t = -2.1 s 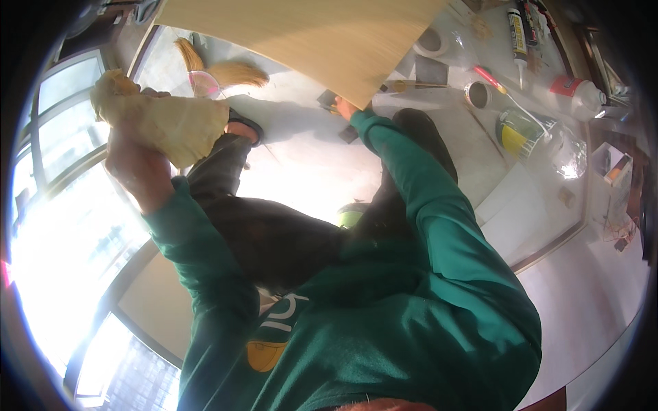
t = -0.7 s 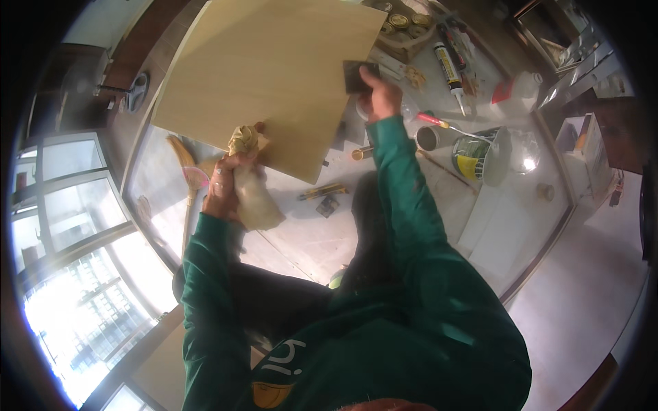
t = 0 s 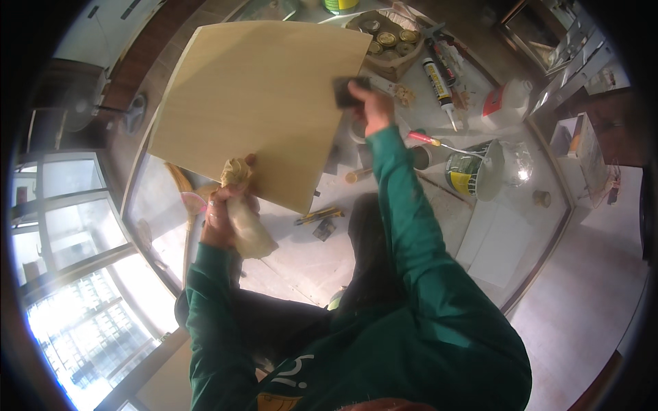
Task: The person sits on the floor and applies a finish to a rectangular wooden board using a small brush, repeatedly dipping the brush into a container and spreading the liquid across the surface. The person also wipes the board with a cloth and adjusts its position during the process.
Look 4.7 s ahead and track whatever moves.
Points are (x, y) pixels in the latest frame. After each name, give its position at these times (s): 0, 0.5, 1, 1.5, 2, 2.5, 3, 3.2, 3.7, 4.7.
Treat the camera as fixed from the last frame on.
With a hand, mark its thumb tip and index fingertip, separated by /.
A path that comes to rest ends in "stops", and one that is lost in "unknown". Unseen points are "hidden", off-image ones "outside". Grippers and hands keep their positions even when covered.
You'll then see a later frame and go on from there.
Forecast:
yellowish stained cloth: (245, 211) (245, 215) (247, 213) (250, 217) (255, 210) (252, 213) (250, 212) (252, 212) (253, 212) (258, 204)
dark sandpaper piece: (350, 91) (420, 41) (354, 71) (359, 55) (360, 55) (357, 45) (408, 45) (356, 65) (331, 114) (330, 120)
left hand: (239, 186)/(252, 158) (239, 188)/(250, 161) (240, 192)/(256, 161) (240, 193)/(253, 168) (250, 189)/(261, 161) (246, 187)/(258, 182) (243, 191)/(255, 183) (245, 191)/(257, 165) (247, 184)/(259, 177) (249, 176)/(264, 171)
right hand: (349, 81)/(353, 87) (425, 36)/(427, 37) (365, 83)/(358, 62) (372, 70)/(368, 46) (373, 71)/(366, 49) (369, 61)/(367, 38) (404, 59)/(403, 38) (377, 79)/(364, 53) (360, 134)/(340, 107) (353, 133)/(340, 103)

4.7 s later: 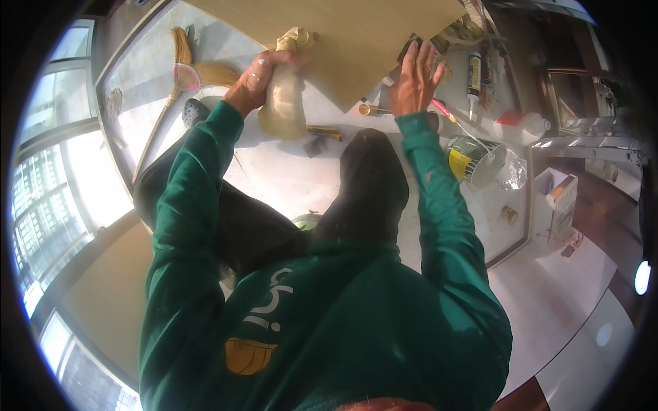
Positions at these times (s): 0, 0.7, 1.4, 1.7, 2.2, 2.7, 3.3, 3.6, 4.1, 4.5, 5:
yellowish stained cloth: (285, 90) (144, 152) (152, 158) (158, 160) (161, 152) (160, 155) (168, 150) (187, 147) (316, 142) stops
dark sandpaper piece: (413, 49) (391, 97) (314, 156) stops
small thin paintbrush: (381, 110) (381, 110) (381, 110) (381, 110) (381, 115) (394, 112) (400, 119) (426, 110) (443, 86) (439, 81) (439, 79)
left hand: (293, 58)/(307, 62) (123, 125)/(126, 105) (130, 126)/(137, 107) (144, 122)/(144, 111) (151, 114)/(152, 106) (140, 114)/(148, 107) (156, 107)/(156, 101) (185, 116)/(183, 104) (317, 156)/(317, 97) stops
right hand: (406, 72)/(413, 43) (398, 104)/(392, 62) (363, 140)/(368, 128) (389, 123)/(387, 127) (379, 110)/(375, 114) (382, 108)/(380, 108) (395, 117)/(392, 117) (440, 120)/(426, 110) (443, 94)/(431, 78) (437, 85)/(427, 74) (439, 86)/(425, 73)

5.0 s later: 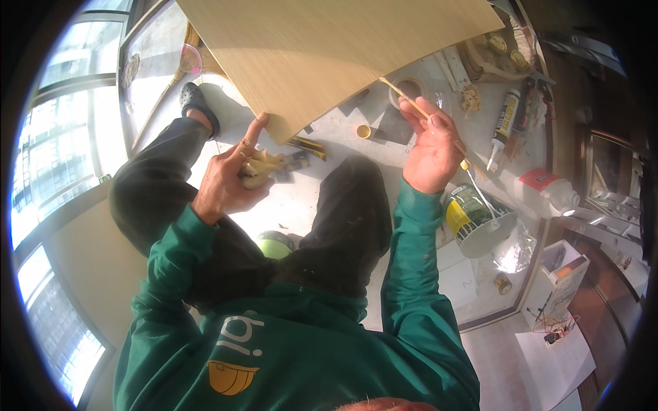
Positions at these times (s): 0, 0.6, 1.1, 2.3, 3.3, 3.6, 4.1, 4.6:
yellowish stained cloth: (260, 166) (261, 167) (260, 167) (260, 165) (260, 167) (260, 167) (259, 166) (243, 173)
small thin paintbrush: (424, 113) (431, 109) (425, 112) (439, 108) (448, 111) (442, 114) (437, 119) (462, 106)
left hand: (261, 181)/(262, 114) (263, 182)/(261, 113) (261, 181)/(263, 114) (262, 182)/(261, 113) (263, 182)/(258, 114) (262, 182)/(259, 114) (264, 181)/(259, 114) (259, 189)/(252, 134)
right hand: (437, 121)/(424, 99) (440, 115)/(429, 98) (437, 117)/(427, 100) (447, 110)/(436, 94) (445, 116)/(438, 96) (438, 116)/(430, 96) (429, 121)/(423, 101) (455, 111)/(449, 90)

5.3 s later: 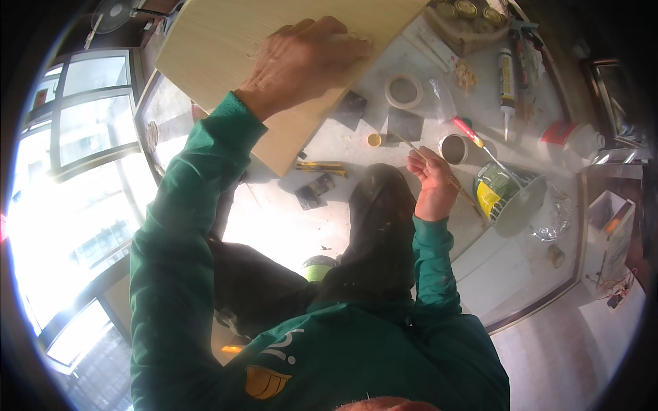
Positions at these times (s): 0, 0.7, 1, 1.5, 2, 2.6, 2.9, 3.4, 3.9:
yellowish stained cloth: (355, 49) (321, 97) (271, 197) (275, 272) (297, 265) (308, 172) (334, 155) (338, 155) (331, 163)
small thin paintbrush: (432, 165) (428, 159) (428, 146) (408, 140) (405, 142) (459, 174) (477, 169) (469, 172) (475, 183)
left hand: (337, 62)/(365, 49) (304, 113)/(327, 95) (258, 209)/(275, 190) (285, 252)/(289, 240) (308, 242)/(310, 230) (347, 167)/(350, 156) (376, 158)/(376, 129) (377, 147)/(377, 139) (383, 157)/(378, 137)
right hand: (434, 161)/(422, 148) (437, 159)/(425, 146) (426, 138)/(415, 123) (394, 137)/(392, 137) (390, 141)/(388, 138) (443, 164)/(443, 159) (472, 160)/(471, 161) (462, 163)/(460, 165) (480, 173)/(468, 174)

